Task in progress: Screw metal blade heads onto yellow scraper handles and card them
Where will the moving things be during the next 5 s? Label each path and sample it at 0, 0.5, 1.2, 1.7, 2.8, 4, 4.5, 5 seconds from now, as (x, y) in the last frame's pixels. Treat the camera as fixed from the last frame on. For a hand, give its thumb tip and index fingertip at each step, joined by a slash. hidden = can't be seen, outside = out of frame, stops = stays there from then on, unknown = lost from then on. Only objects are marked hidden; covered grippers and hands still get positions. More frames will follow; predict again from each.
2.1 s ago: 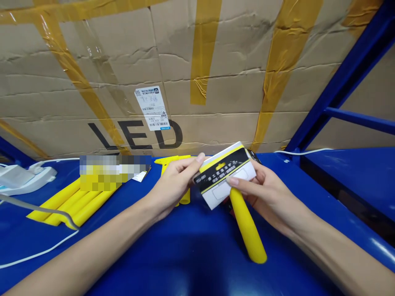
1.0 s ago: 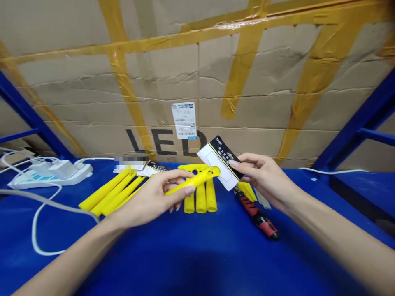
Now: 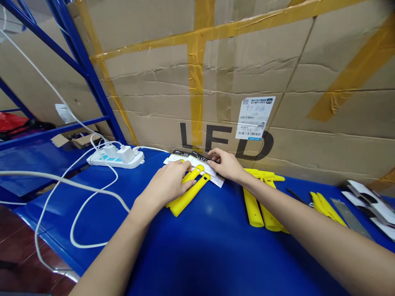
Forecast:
red and black screwdriver: hidden hidden (379, 253) outside (388, 271) stops
yellow scraper handle: (281, 210) (281, 210) (281, 210) (281, 210) (290, 195) (293, 201) (298, 210) (303, 214)
metal scraper blade: (350, 219) (350, 219) (350, 219) (350, 219) (350, 219) (394, 218) (371, 215) (372, 225)
left hand: (197, 178)/(190, 176) (240, 193)/(237, 193) (314, 202)/(295, 202) (304, 203)/(290, 202) (308, 189)/(297, 178) (305, 209)/(306, 202) (322, 221)/(317, 214) (333, 227)/(323, 220)
right hand: (209, 162)/(207, 156) (250, 159)/(247, 160) (350, 251)/(372, 241) (371, 243)/(393, 244) (378, 234)/(381, 233) outside (394, 232)/(378, 208) outside/(357, 209)

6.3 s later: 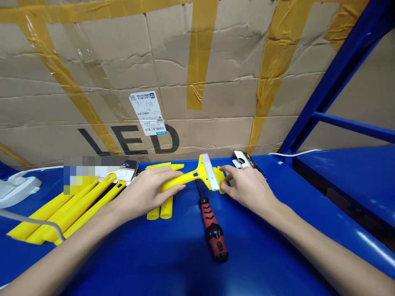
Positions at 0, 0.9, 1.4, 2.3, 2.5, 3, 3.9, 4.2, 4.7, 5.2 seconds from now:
yellow scraper handle: (180, 181) (182, 186) (180, 184) (187, 191) (188, 191) (192, 184) (167, 181) (167, 182) (173, 190) (180, 194)
metal scraper blade: (210, 172) (214, 178) (214, 176) (224, 184) (225, 184) (227, 181) (198, 182) (199, 182) (204, 196) (212, 208)
yellow clamp plate: (220, 175) (226, 169) (231, 160) (217, 183) (218, 183) (220, 181) (192, 181) (194, 182) (198, 194) (205, 202)
left hand: (183, 186)/(186, 174) (186, 192)/(190, 182) (185, 191)/(188, 182) (190, 197)/(194, 187) (189, 197)/(193, 186) (213, 181)/(189, 194) (188, 178)/(162, 181) (189, 180)/(162, 183) (193, 192)/(169, 196) (202, 197)/(174, 200)
right hand: (225, 182)/(220, 169) (228, 173)/(237, 173) (233, 165)/(240, 165) (214, 194)/(223, 182) (215, 196)/(218, 186) (216, 194)/(219, 184) (217, 186)/(212, 188) (215, 188)/(211, 192) (222, 193)/(211, 191) (212, 190)/(205, 190)

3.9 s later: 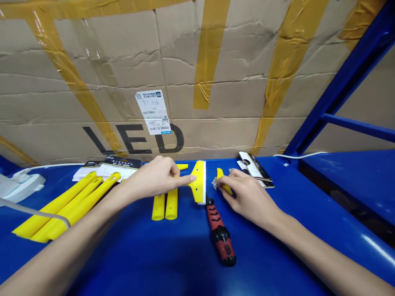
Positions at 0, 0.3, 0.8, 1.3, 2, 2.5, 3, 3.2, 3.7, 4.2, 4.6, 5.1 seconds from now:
yellow scraper handle: (173, 181) (174, 182) (180, 191) (187, 195) (176, 183) (176, 183) (178, 184) (179, 184) (184, 186) (189, 188) (195, 188) (191, 184)
metal scraper blade: (204, 183) (206, 183) (211, 197) (220, 210) (208, 186) (207, 185) (209, 187) (210, 186) (216, 181) (221, 191) (231, 188) (230, 180)
yellow clamp plate: (199, 182) (200, 183) (205, 196) (213, 204) (202, 186) (202, 185) (203, 187) (205, 186) (210, 187) (215, 190) (224, 189) (224, 181)
small metal nut: hidden hidden (216, 185) (213, 187) (203, 173) (202, 173) (203, 173) (204, 174) (208, 175) (211, 176) hidden hidden
small metal nut: hidden hidden hidden hidden hidden hidden (217, 188) (216, 186) (211, 196) (214, 198) (224, 196) hidden
left hand: (194, 178)/(168, 182) (195, 181)/(169, 183) (200, 193)/(175, 197) (210, 198)/(181, 201) (197, 186)/(172, 189) (196, 185)/(171, 189) (198, 186)/(172, 190) (197, 186)/(173, 189) (206, 189)/(181, 196) (211, 185)/(181, 198) (215, 201)/(225, 180) (202, 189)/(224, 189)
right hand: (223, 187)/(218, 189) (221, 189)/(216, 193) (228, 195)/(217, 192) (220, 191)/(213, 192) (233, 187)/(221, 186) (228, 190)/(214, 190) (227, 194)/(214, 190) (227, 195)/(216, 190) (217, 198)/(210, 197) (225, 179)/(234, 174) (225, 186)/(230, 162) (232, 173)/(235, 161)

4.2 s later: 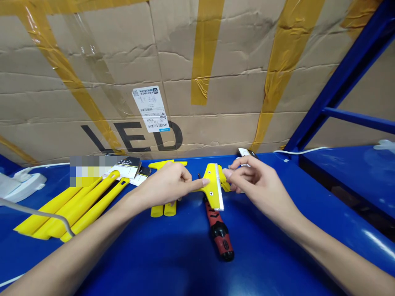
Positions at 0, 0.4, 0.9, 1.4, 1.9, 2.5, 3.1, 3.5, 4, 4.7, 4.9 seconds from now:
yellow scraper handle: (186, 184) (193, 184) (189, 181) (168, 183) (168, 184) (178, 190) (164, 180) (167, 184) (177, 190) (184, 202) (183, 200)
metal scraper blade: (219, 187) (228, 184) (227, 176) (205, 154) (206, 160) (215, 166) (199, 153) (202, 158) (213, 166) (227, 179) (225, 178)
yellow clamp plate: (213, 186) (221, 185) (221, 177) hidden hidden hidden hidden hidden hidden hidden hidden
small metal nut: (212, 194) (221, 191) hidden hidden hidden hidden hidden hidden hidden hidden hidden
small silver screw: hidden hidden hidden (215, 180) (218, 184) (217, 181) (202, 166) (204, 171) (214, 180) (226, 196) (225, 194)
small silver screw: hidden hidden hidden hidden hidden hidden hidden (216, 190) (221, 175) (217, 177) (209, 173)
left hand: (208, 181)/(179, 194) (213, 197)/(223, 176) (199, 185)/(221, 185) (190, 167)/(192, 157) (192, 175)/(193, 161) (202, 182)/(202, 169) (187, 169)/(189, 154) (190, 172)/(192, 158) (202, 180)/(201, 166) (212, 196)/(210, 182) (212, 195)/(210, 180)
right hand: (222, 175)/(232, 170) (223, 182)/(229, 159) (230, 169)/(233, 157) (225, 187)/(214, 182) (222, 182)/(225, 180) (219, 180)/(224, 169) (219, 192)/(213, 190) (224, 191)/(214, 193) (221, 174)/(222, 170) (217, 179)/(221, 155) (216, 179)/(220, 157)

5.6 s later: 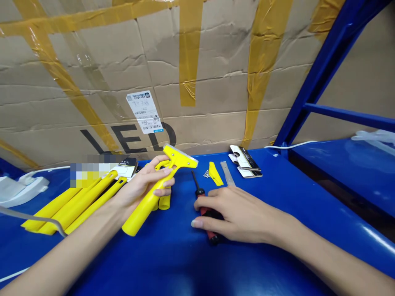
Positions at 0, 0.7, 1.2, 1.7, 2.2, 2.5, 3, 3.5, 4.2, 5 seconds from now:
red and black screwdriver: (206, 210) (227, 158) (224, 170) (227, 169) (225, 169) (223, 167) (223, 161) (221, 162) (218, 166) (217, 165)
yellow scraper handle: (154, 196) (154, 203) (150, 205) (152, 206) (156, 204) (155, 203) (154, 201) (152, 200) (149, 207) (148, 207)
metal scraper blade: (182, 153) (173, 160) (168, 159) (169, 159) (170, 157) (167, 156) (166, 154) (164, 155) (162, 160) (162, 161)
small silver screw: (188, 164) (180, 170) (176, 169) (178, 169) (176, 167) (174, 165) (173, 164) (171, 164) (168, 169) (168, 170)
small silver screw: (172, 155) (166, 163) (162, 163) (164, 163) (166, 162) (163, 161) (162, 158) (160, 159) (158, 165) (158, 165)
left hand: (175, 172)/(171, 158) (172, 177)/(164, 169) (168, 178)/(161, 169) (169, 178)/(161, 169) (175, 177)/(163, 168) (173, 176)/(162, 167) (172, 173)/(160, 165) (171, 173)/(159, 165) (167, 178)/(155, 169) (167, 178)/(155, 172)
right hand: (194, 224)/(206, 222) (227, 157)/(223, 153) (221, 170)/(221, 167) (225, 167)/(223, 165) (225, 158)/(230, 168) (228, 165)/(227, 162) (230, 157)/(230, 155) (229, 166)/(228, 156) (226, 161)/(223, 157) (223, 167)/(224, 160)

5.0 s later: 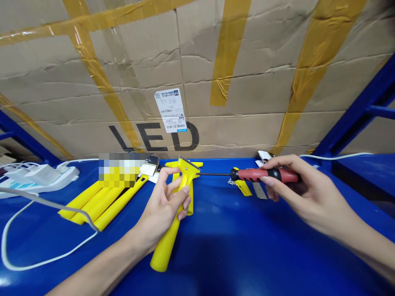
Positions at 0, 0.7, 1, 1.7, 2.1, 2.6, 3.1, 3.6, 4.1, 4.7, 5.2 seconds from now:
red and black screwdriver: (252, 174) (253, 176) (255, 177) (251, 175) (251, 175) (252, 176) (252, 178) (249, 175) (249, 176) (243, 176) (250, 177)
yellow scraper handle: (176, 214) (177, 215) (177, 216) (175, 216) (175, 215) (177, 216) (177, 217) (175, 216) (175, 217) (170, 212) (179, 222)
small silver screw: (196, 174) (198, 176) (199, 175) (197, 175) (197, 176) (199, 176) (199, 177) (196, 175) (196, 177) (189, 170) (197, 177)
right hand: (263, 178)/(263, 169) (273, 174)/(265, 160) (271, 168)/(264, 161) (269, 170)/(263, 160) (268, 175)/(262, 157) (269, 171)/(260, 162) (270, 166)/(261, 165) (269, 175)/(260, 157) (271, 165)/(266, 164) (261, 180)/(256, 164) (266, 174)/(262, 172)

